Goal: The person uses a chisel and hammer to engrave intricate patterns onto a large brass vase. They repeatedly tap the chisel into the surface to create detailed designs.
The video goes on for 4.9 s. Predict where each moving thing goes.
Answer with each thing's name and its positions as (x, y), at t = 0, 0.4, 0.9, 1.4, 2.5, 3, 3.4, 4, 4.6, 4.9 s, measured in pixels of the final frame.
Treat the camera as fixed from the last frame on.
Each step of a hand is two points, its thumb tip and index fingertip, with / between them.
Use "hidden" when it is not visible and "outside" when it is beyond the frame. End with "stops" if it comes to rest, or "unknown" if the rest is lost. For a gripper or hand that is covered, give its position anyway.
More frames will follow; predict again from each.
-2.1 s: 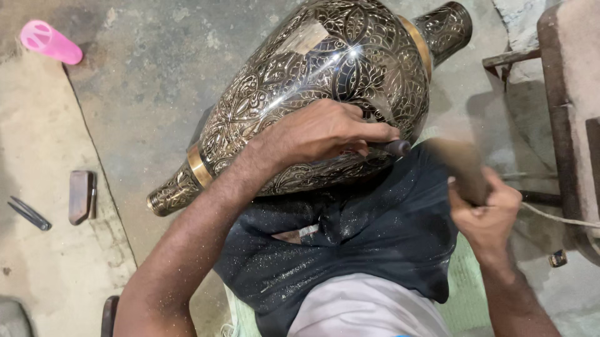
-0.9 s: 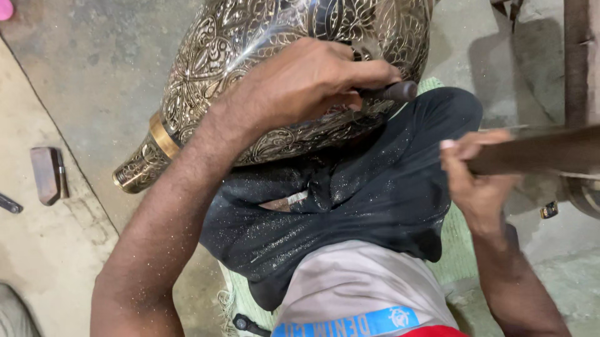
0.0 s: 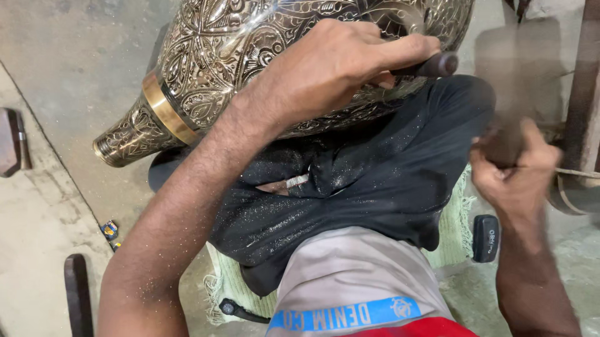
dark metal chisel: (427, 66) (426, 74) (430, 91) (381, 23) (376, 30) (373, 31) (374, 44) (382, 34) (381, 37) (380, 44)
wooden hammering stick: (508, 98) (554, 150) (556, 151) (474, 78) (508, 43) (551, 54) (456, 35) outside (545, 66) (589, 74)
left hand: (390, 74)/(432, 48) (400, 76)/(445, 54) (407, 82)/(441, 72) (371, 48)/outside (374, 61)/(375, 5) (368, 54)/(377, 15) (370, 63)/(381, 27) (377, 62)/(385, 13) (373, 60)/(389, 19) (370, 63)/(385, 23)
right hand: (477, 144)/(491, 141) (491, 138)/(517, 137) (494, 137)/(498, 145) (465, 153)/(496, 112) (563, 92)/(593, 44) (548, 89)/(575, 55) (543, 97)/(559, 74) (528, 108)/(548, 81) (542, 101)/(565, 68) (553, 96)/(575, 92)

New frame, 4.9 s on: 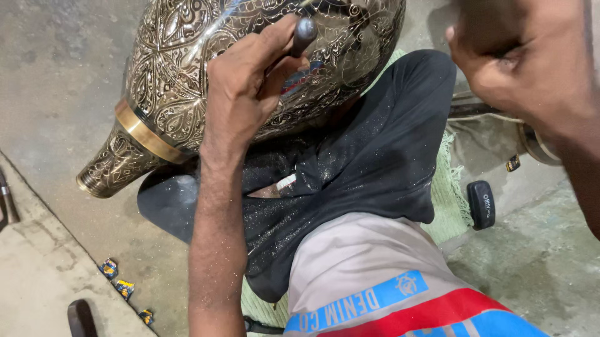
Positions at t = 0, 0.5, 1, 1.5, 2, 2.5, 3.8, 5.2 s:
dark metal chisel: (301, 38) (303, 39) (294, 50) (268, 18) (290, 43) (293, 78) (297, 43) (108, 61)
wooden hammering stick: (489, 23) (412, 15) (498, 27) (441, 6) outside (336, 17) outside outside
left hand: (300, 58)/(297, 18) (300, 60)/(297, 21) (293, 59)/(301, 33) (297, 33)/(275, 2) (297, 55)/(293, 21) (315, 59)/(292, 33) (316, 58)/(305, 28) (156, 43)/(108, 35)
right hand: (467, 50)/(483, 42) (490, 43)/(493, 20) (491, 51)/(489, 24) (475, 73)/(503, 42) (500, 16)/outside (479, 11)/outside (482, 35)/(483, 14) (464, 39)/(486, 20)

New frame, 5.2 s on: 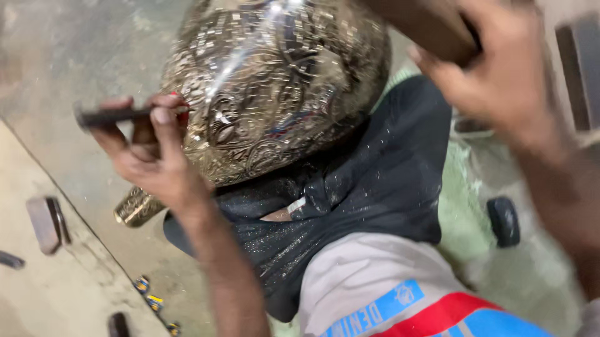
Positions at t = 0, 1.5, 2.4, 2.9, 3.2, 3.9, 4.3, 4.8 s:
dark metal chisel: (127, 115) (329, 82) (330, 83) (325, 80) (326, 83) (330, 81) (327, 84) (315, 79)
wooden hammering stick: (427, 23) (458, 61) (471, 84) (462, 69) (476, 87) (450, 81) (397, 108) (381, 78)
left hand: (162, 98)/(126, 95) (307, 91)/(331, 74) (304, 94)/(331, 69) (305, 85)/(331, 70) (305, 97)/(328, 71) (307, 92)/(334, 71) (300, 97)/(323, 78) (293, 86)/(319, 63)
right hand: (428, 65)/(445, 48) (388, 109)/(403, 98) (389, 117)/(406, 112) (399, 115)/(409, 111) (392, 117)/(406, 118) (386, 121)/(400, 117) (375, 129)/(388, 130) (378, 124)/(385, 115)

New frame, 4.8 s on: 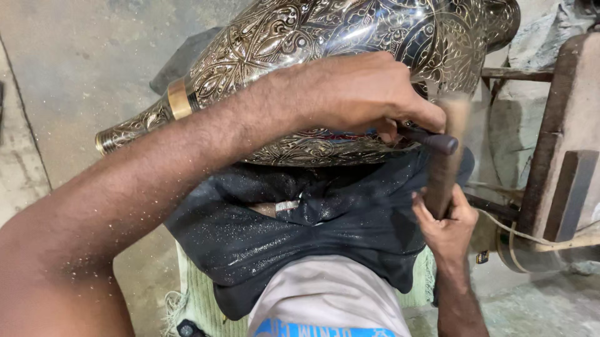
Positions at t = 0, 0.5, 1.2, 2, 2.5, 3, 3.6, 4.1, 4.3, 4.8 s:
dark metal chisel: (431, 140) (427, 146) (427, 142) (428, 140) (425, 149) (425, 147) (421, 138) (385, 77) (397, 81) (399, 90)
wooden hammering stick: (445, 157) (517, 215) (500, 182) (516, 239) (500, 223) (503, 226) (463, 177) (476, 144) (474, 129) (526, 155)
left hand: (400, 131)/(449, 131) (398, 137)/(438, 136) (398, 133)/(438, 128) (396, 133)/(428, 121) (401, 132)/(440, 139) (392, 133)/(432, 132) (393, 131)/(430, 139) (373, 105)/(394, 57) (373, 102)/(400, 64) (363, 93)/(402, 73)
right hand: (418, 194)/(429, 191) (424, 191)/(439, 197) (430, 188)/(442, 192) (431, 202)/(451, 213) (408, 193)/(422, 207) (410, 196)/(420, 209) (408, 194)/(418, 201) (412, 190)/(421, 189) (422, 197)/(432, 190) (458, 181)/(494, 160)

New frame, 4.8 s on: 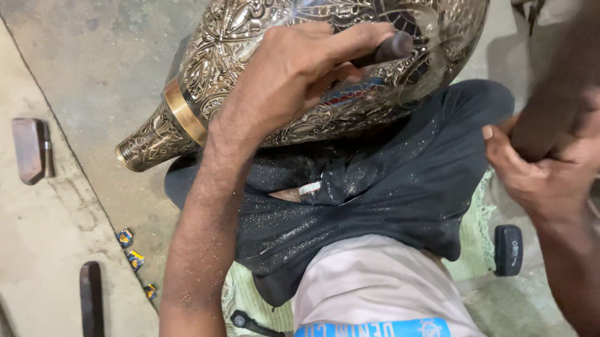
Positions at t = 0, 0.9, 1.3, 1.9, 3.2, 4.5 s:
dark metal chisel: (384, 51) (363, 41) (358, 43) (362, 51) (355, 77) (332, 70)
wooden hammering stick: (558, 84) (462, 78) (519, 99) (473, 87) (407, 53) (558, 92)
left hand: (350, 66)/(380, 33) (345, 65)/(366, 26) (351, 63)/(369, 19) (356, 67)/(371, 30) (348, 77)/(362, 65) (345, 87)/(338, 62)
right hand: (482, 133)/(519, 100) (469, 137)/(506, 100) (478, 128)/(490, 99) (471, 130)/(490, 95) (492, 104)/(501, 84) (506, 105)/(514, 83)

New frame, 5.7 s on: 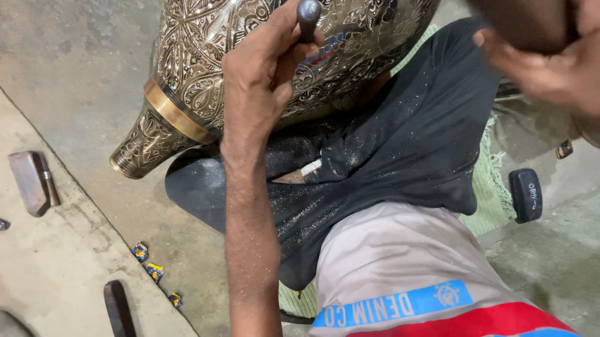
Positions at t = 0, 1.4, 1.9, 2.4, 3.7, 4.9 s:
dark metal chisel: (307, 20) (363, 51) (368, 62) (217, 22) (300, 3) (361, 35)
wooden hammering stick: (525, 21) (510, 98) (500, 119) (516, 85) outside (493, 47)
left hand: (309, 42)/(310, 4) (340, 57)/(364, 30) (343, 56)/(368, 39) (224, 80)/(208, 25) (303, 31)/outside (334, 42)/(369, 35)
right hand: (477, 62)/(476, 35) (420, 117)/(437, 124) (411, 124)/(425, 128) (450, 104)/(468, 111) (506, 64)/(516, 30) (441, 63)/(459, 43)

